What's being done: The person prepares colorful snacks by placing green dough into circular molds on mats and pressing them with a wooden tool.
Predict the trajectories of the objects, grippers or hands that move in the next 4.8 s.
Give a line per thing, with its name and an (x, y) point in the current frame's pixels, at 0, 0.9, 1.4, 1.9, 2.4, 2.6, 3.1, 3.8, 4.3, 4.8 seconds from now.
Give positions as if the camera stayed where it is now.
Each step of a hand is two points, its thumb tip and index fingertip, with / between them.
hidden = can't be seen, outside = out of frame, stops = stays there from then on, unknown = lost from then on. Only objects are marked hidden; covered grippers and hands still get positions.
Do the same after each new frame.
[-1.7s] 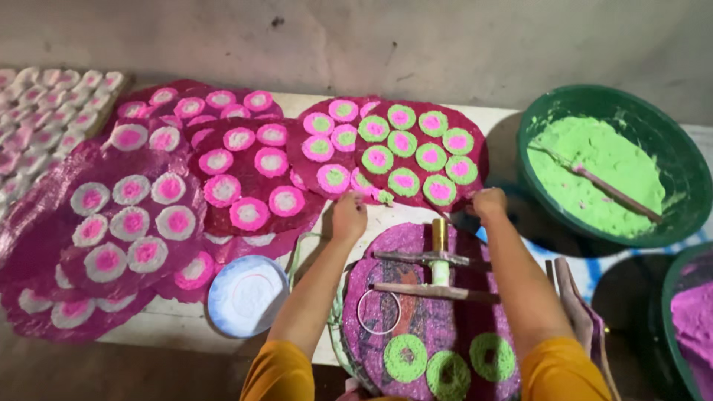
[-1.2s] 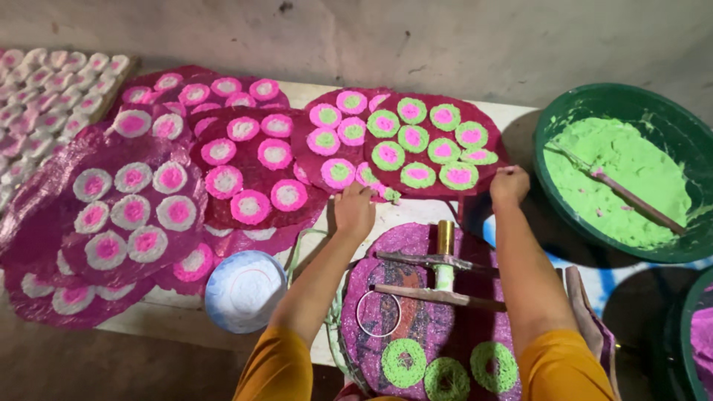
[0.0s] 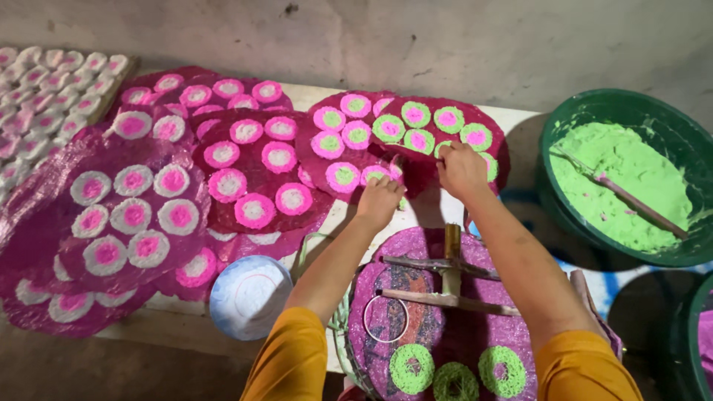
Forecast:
dark red sheet with green-rimmed snacks: (437, 139) (440, 129) (438, 135) (438, 176) stops
small pink and green dough scrap: hidden hidden (411, 195) (458, 281) outside hidden hidden hidden hidden hidden
wooden green-dough press with brass barrel: (451, 277) (451, 277) (451, 277) (451, 277) (451, 277) (451, 277) (473, 256) (415, 376) (393, 325) (404, 321)
thin white ring mold: (385, 319) (385, 319) (385, 319) (385, 319) (385, 319) (385, 319) (385, 314) (383, 330) (381, 344) (381, 344)
left hand: (392, 199)/(401, 187) (395, 161)/(397, 147) (415, 205)/(412, 183) (397, 281)/(405, 251) (344, 318)/(345, 299) (364, 326)/(367, 309) (375, 350)/(379, 334) (300, 328)/(358, 285) (301, 281)/(321, 278) (329, 273)/(339, 274)
right hand: (441, 164)/(444, 161) (443, 158)/(448, 155) (431, 180)/(432, 180) (475, 263)/(450, 254) outside (654, 313)/(659, 302) (492, 303)/(497, 262) (473, 357)/(454, 386) (432, 328)/(455, 362) (438, 330)/(462, 351)

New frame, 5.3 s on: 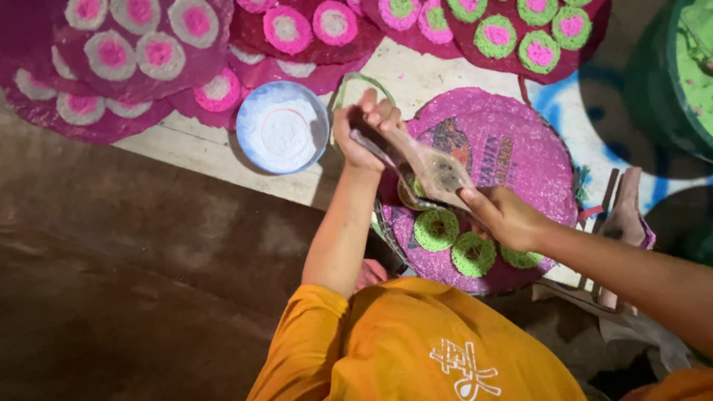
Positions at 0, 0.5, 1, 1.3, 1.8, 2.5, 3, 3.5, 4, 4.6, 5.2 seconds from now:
wooden green-dough press with brass barrel: (432, 176) (590, 174) (629, 194) (528, 169) (481, 136) (478, 129) (528, 96) (653, 173) (632, 202) outside (509, 224)
thin white ring mold: (419, 190) (425, 186) (471, 150) (468, 152) (468, 152) (468, 152) (468, 152) (493, 162) (484, 181) (473, 168) (473, 168)
left hand: (350, 106)/(366, 113) (410, 215)/(434, 153) (452, 178)/(480, 106) (450, 70)/(502, 60) (394, 68)/(412, 83) (396, 61)/(411, 77) (449, 76)/(457, 74) (484, 195)/(492, 122) (483, 213)/(499, 151) (505, 357)/(518, 349) (415, 201)/(427, 199)
right hand: (467, 186)/(476, 223) (656, 219)/(569, 220) (674, 249)/(580, 234) (565, 185)/(526, 210) (509, 147)/(514, 188) (500, 143)/(508, 175) (553, 121)/(544, 123) (666, 217)/(604, 195) (603, 237)/(585, 234) outside/(608, 382) outside

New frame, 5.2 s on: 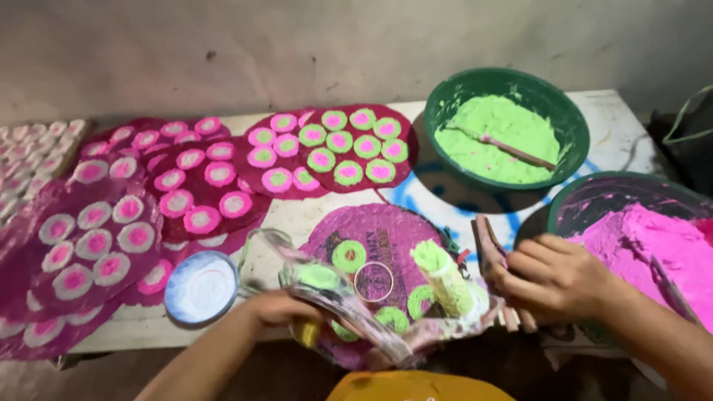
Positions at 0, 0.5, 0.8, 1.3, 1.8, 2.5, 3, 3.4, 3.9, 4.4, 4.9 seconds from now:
wooden green-dough press with brass barrel: (362, 301) (436, 267) (445, 256) (382, 276) (429, 155) (408, 139) (389, 198) (361, 228) (326, 212) (325, 221) (346, 247)
wooden spatula coated in green dough: (501, 146) (501, 146) (501, 146) (491, 160) (514, 113) (507, 141) (490, 173) (437, 226) (401, 264) (419, 233) (429, 242)
left hand: (321, 316)/(336, 313) (425, 300)/(429, 294) (429, 290)/(436, 276) (398, 297)/(395, 285) (450, 168)/(451, 166) (427, 147)/(418, 146) (414, 203)/(408, 179) (358, 238)/(355, 226) (334, 221)/(312, 186) (341, 224)/(311, 186) (351, 272)/(348, 257)
right hand: (514, 293)/(501, 271) (534, 264)/(505, 268) (546, 246)/(506, 252) (511, 169)/(514, 167) (517, 114)/(522, 120) (520, 151)/(504, 136) (513, 173)/(487, 163) (460, 242)/(422, 226) (406, 274)/(396, 253) (417, 246)/(414, 230) (417, 260)/(393, 243)

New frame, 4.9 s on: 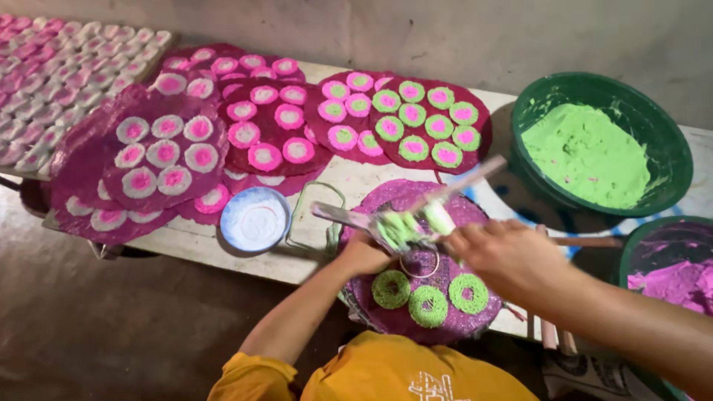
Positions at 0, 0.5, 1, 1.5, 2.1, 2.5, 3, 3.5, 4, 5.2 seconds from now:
wooden green-dough press with brass barrel: (399, 226) (403, 238) (398, 228) (386, 190) (399, 159) (431, 209) (432, 263) (439, 264) (490, 260) (456, 264)
thin white ring mold: (419, 258) (419, 258) (419, 258) (419, 258) (419, 258) (419, 258) (423, 261) (426, 263) (431, 266) (423, 282)
wooden spatula coated in green dough: (501, 239) (469, 244) (473, 238) (432, 244) (453, 236) (570, 160) (571, 176) stops
left hand: (399, 252)/(398, 237) (383, 227)/(403, 218) (400, 236)/(406, 223) (391, 200)/(376, 168) (395, 181)/(372, 133) (432, 239)/(433, 234) (440, 270)/(444, 262) (454, 271)/(451, 258) (435, 261)/(430, 224) (381, 212)/(400, 210)
right hand: (483, 255)/(461, 232) (448, 253)/(438, 239) (436, 251)/(430, 237) (428, 248)/(425, 221) (458, 245)/(457, 226) (557, 164)/(581, 124) (505, 289)/(536, 234) (461, 286)/(471, 237) (520, 324)/(494, 291) (498, 271)/(492, 281)

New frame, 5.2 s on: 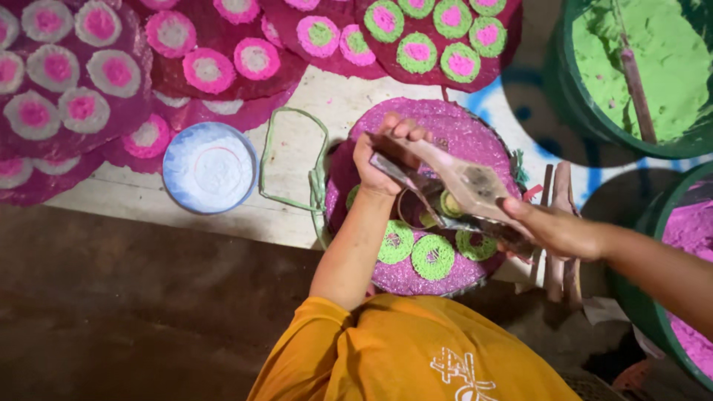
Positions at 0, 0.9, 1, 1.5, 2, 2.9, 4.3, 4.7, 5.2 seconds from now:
wooden green-dough press with brass barrel: (459, 195) (443, 182) (435, 180) (489, 211) (604, 232) (511, 193) (511, 181) (623, 220) (658, 242)
thin white ring mold: (418, 208) (418, 208) (418, 208) (418, 208) (428, 198) (469, 190) (469, 190) (467, 188) (351, 150)
round tray covered with purple plastic: (422, 197) (422, 197) (422, 197) (422, 197) (422, 197) (422, 197) (422, 197) (422, 197) (413, 180)
left hand: (362, 133)/(389, 128) (357, 116)/(377, 122) (349, 113)/(369, 121) (414, 155)/(427, 135) (419, 229)/(435, 158) (420, 103)/(461, 113) (445, 128)/(470, 125) (454, 217)/(473, 149) (397, 84)/(404, 68)
right hand: (510, 204)/(495, 201) (478, 200)/(484, 220) (469, 199)/(470, 214) (542, 226)/(520, 249) (677, 291)/(575, 256) (549, 206)/(532, 245) (560, 197)/(563, 234) (679, 264)/(596, 256) (705, 293)/(628, 256)

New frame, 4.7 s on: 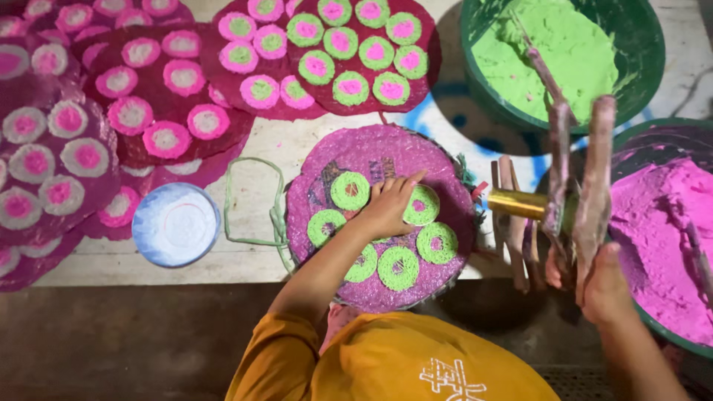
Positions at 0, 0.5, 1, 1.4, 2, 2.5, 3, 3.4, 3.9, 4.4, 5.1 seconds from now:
wooden green-dough press with brass barrel: (566, 212) (603, 228) (583, 207) (516, 188) (443, 203) (409, 360) (403, 289) (420, 190) (351, 153) (349, 140) (298, 159)
thin white ring mold: (418, 205) (317, 189) stops
wooden spatula coated in green dough: (539, 65) (539, 65) (539, 65) (539, 65) (539, 65) (539, 65) (539, 65) (539, 65) (549, 26) (523, 115) (419, 171)
round tray covered with purple plastic: (379, 217) (379, 205) (365, 199) (378, 208) (373, 207) (382, 201) stops
left hand: (417, 233)/(422, 169) (348, 121)/(353, 106) (316, 125)/(312, 119) (289, 193)/(281, 185) (340, 262)/(278, 242) (392, 348)/(421, 317) (358, 254)/(374, 242) (396, 218)/(421, 213) (371, 177)/(366, 171) (355, 143)/(342, 115) (317, 166)/(295, 141)
right hand: (620, 246)/(553, 250) (652, 270)/(584, 246) (620, 243)/(556, 234) (558, 215)/(501, 217) (466, 243)/(457, 249) outside/(476, 331) (505, 342)/(534, 331) (535, 131)/(527, 117) (547, 36)/(550, 28) (553, 118)/(521, 110) (418, 190)/(398, 161)

